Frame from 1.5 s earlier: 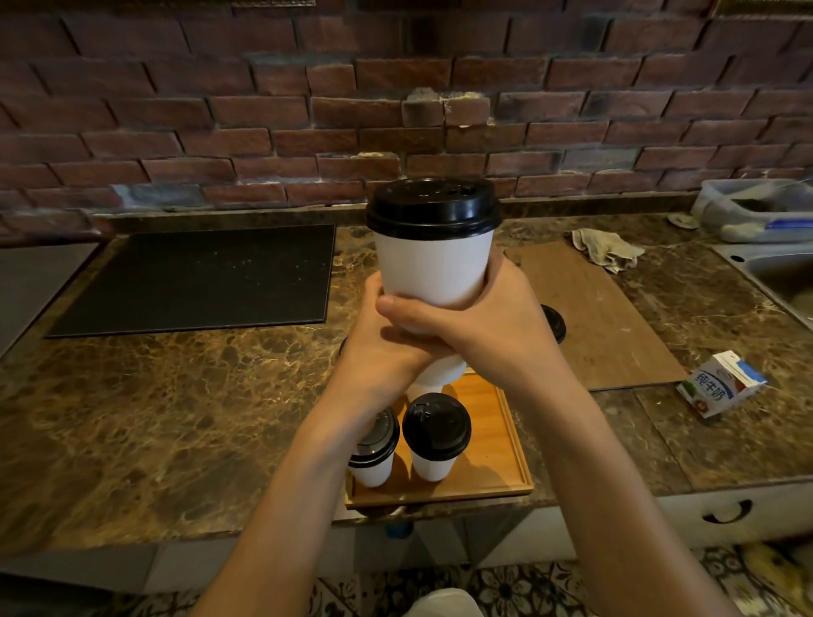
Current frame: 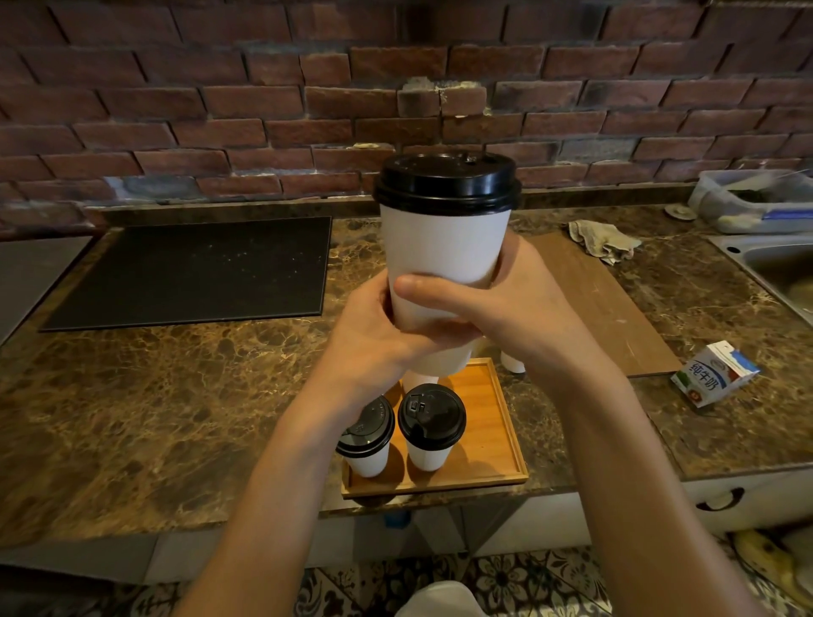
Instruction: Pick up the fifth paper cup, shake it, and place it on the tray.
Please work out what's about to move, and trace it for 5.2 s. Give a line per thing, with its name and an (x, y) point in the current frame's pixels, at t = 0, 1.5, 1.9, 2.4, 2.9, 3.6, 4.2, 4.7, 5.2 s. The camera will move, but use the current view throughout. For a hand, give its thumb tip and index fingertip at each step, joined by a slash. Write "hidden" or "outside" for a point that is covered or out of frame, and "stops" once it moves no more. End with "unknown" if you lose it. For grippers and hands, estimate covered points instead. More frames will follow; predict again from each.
white paper cup with black lid: (443, 254) (450, 265) (449, 254) (459, 249) (460, 268) (450, 254) (446, 245) (457, 265) (456, 254)
left hand: (477, 335)/(451, 273) (473, 341)/(475, 279) (473, 325)/(449, 259) (479, 331)/(459, 267) (480, 350)/(486, 279) (472, 330)/(453, 265) (463, 328)/(443, 262) (480, 339)/(477, 267) (490, 337)/(467, 258)
right hand: (399, 288)/(426, 224) (426, 299)/(427, 242) (404, 281)/(449, 220) (416, 275)/(447, 215) (441, 296)/(436, 235) (404, 275)/(448, 211) (411, 261)/(454, 200) (445, 288)/(446, 230) (433, 275)/(442, 219)

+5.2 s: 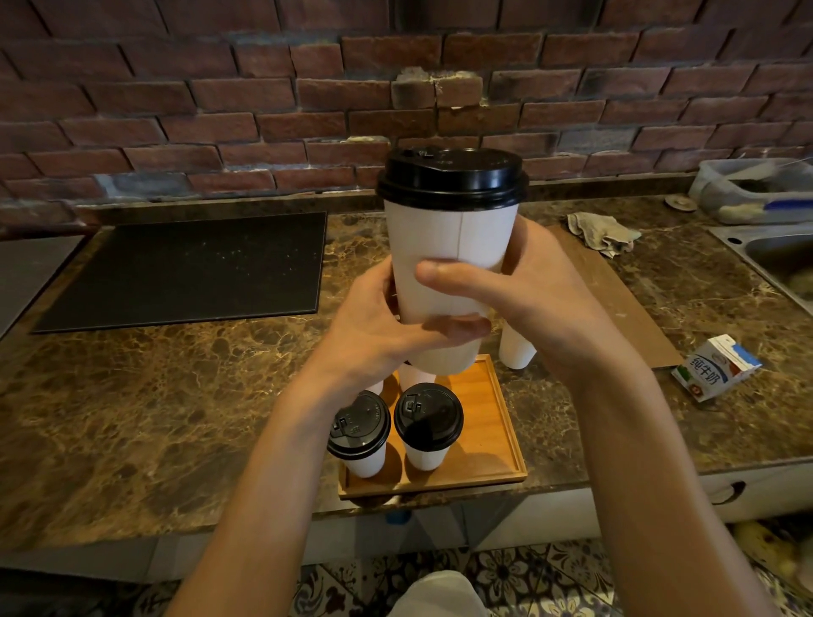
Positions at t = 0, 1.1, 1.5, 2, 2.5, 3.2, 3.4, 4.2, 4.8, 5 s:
white paper cup with black lid: (448, 252) (451, 246) (449, 264) (445, 247) (446, 242) (440, 268) (436, 256) (441, 241) (435, 260) (432, 256)
left hand: (484, 339)/(460, 256) (470, 329)/(461, 266) (471, 342)/(466, 274) (468, 328)/(446, 258) (470, 329)/(445, 264) (466, 346)/(461, 280) (464, 336)/(444, 270) (466, 319)/(438, 245) (463, 343)/(461, 274) (469, 344)/(459, 272)
right hand: (423, 275)/(434, 216) (425, 276)/(442, 216) (426, 289)/(431, 233) (400, 274)/(442, 214) (401, 264)/(451, 202) (417, 295)/(419, 246) (397, 288)/(422, 230) (399, 265)/(446, 210) (420, 297)/(419, 237) (409, 290)/(416, 232)

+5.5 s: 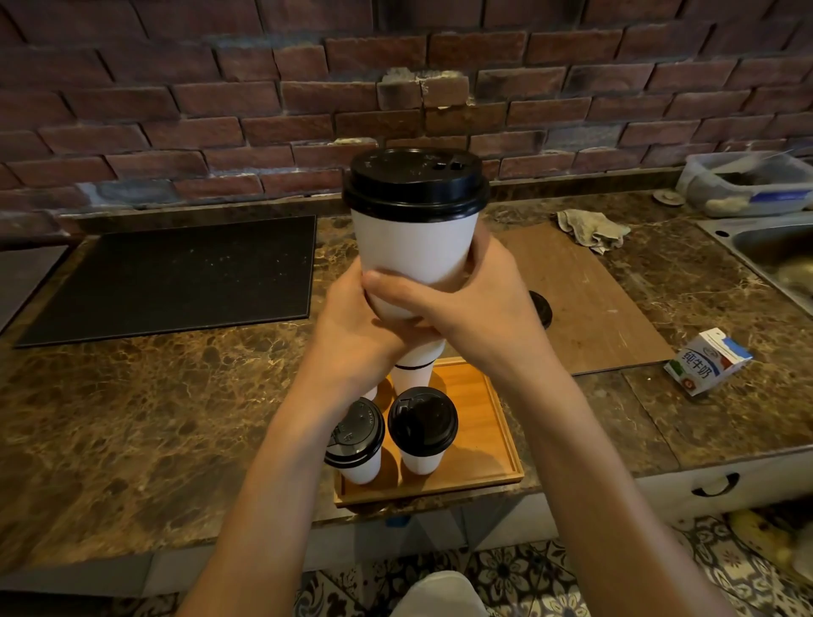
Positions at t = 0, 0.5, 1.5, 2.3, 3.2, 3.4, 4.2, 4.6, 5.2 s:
white paper cup with black lid: (414, 249) (414, 247) (418, 255) (418, 246) (423, 266) (423, 256) (436, 251) (433, 258) (429, 253)
left hand: (443, 320)/(422, 254) (441, 334)/(419, 261) (458, 341)/(438, 265) (449, 331)/(422, 254) (468, 349)/(438, 267) (462, 332)/(431, 255) (468, 321)/(440, 257) (464, 327)/(446, 267) (455, 324)/(426, 266)
right hand: (365, 283)/(421, 214) (369, 286)/(420, 205) (384, 303)/(405, 224) (371, 277)/(427, 198) (398, 301)/(404, 237) (387, 289)/(416, 220) (405, 259)/(427, 219) (416, 266)/(421, 226) (384, 262)/(437, 217)

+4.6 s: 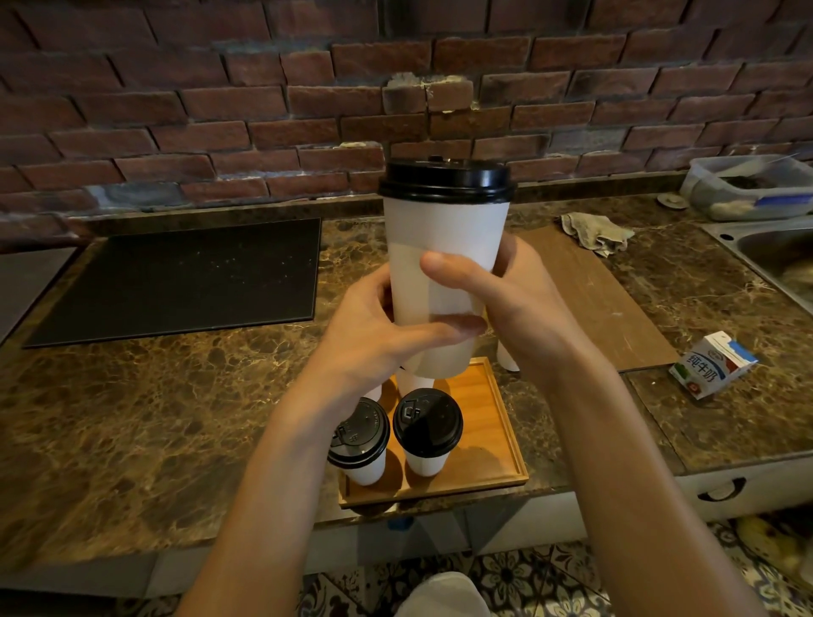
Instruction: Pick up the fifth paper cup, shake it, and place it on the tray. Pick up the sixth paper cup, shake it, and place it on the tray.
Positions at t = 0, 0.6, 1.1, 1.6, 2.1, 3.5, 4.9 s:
white paper cup with black lid: (441, 260) (435, 254) (441, 248) (447, 262) (438, 256) (515, 360) (476, 360)
left hand: (472, 328)/(453, 269) (462, 325)/(433, 268) (480, 317)/(447, 255) (476, 337)/(459, 272) (470, 342)/(446, 268) (334, 446)/(311, 411) (342, 458)/(313, 409)
right hand: (425, 267)/(428, 228) (392, 264)/(444, 219) (413, 256)/(439, 211) (428, 282)/(429, 234) (406, 284)/(438, 217) (485, 377)/(523, 324) (460, 381)/(487, 338)

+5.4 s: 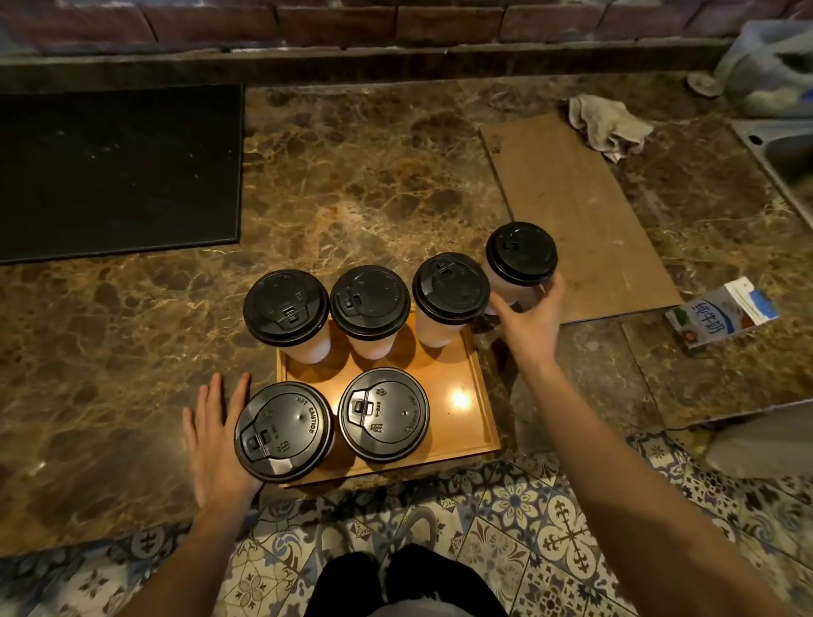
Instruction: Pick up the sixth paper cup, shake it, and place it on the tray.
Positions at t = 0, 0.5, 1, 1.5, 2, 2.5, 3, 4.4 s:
left hand: (283, 441)/(242, 376) (287, 431)/(244, 374) (265, 415)/(242, 377) (413, 552)/(237, 324) outside/(248, 407) outside/(240, 588) outside/(210, 497) outside/(145, 446)
right hand: (483, 292)/(543, 262) (494, 268)/(554, 248) (564, 192)/(664, 113) outside/(402, 234) unknown

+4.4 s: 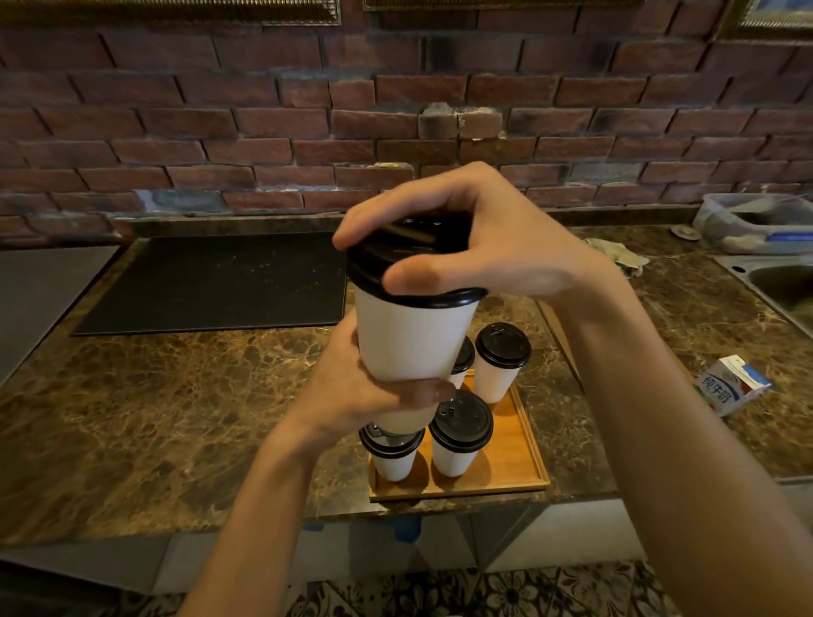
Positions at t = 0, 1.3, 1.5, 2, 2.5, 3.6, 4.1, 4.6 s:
white paper cup with black lid: (412, 324) (419, 297) (429, 298) (454, 293) (459, 291) (470, 295) (464, 284) (472, 279)
left hand: (443, 393)/(430, 298) (481, 350)/(405, 259) (480, 331)/(393, 257) (500, 363)/(447, 282) (495, 359)/(444, 283) (500, 368)/(471, 302) (497, 345)/(449, 288) (501, 357)/(465, 284)
right hand: (375, 265)/(340, 220) (410, 318)/(486, 212) (388, 348)/(449, 256) (416, 315)/(464, 248) (408, 293)/(469, 246) (437, 319)/(452, 264) (417, 298)/(476, 249) (438, 304)/(469, 244)

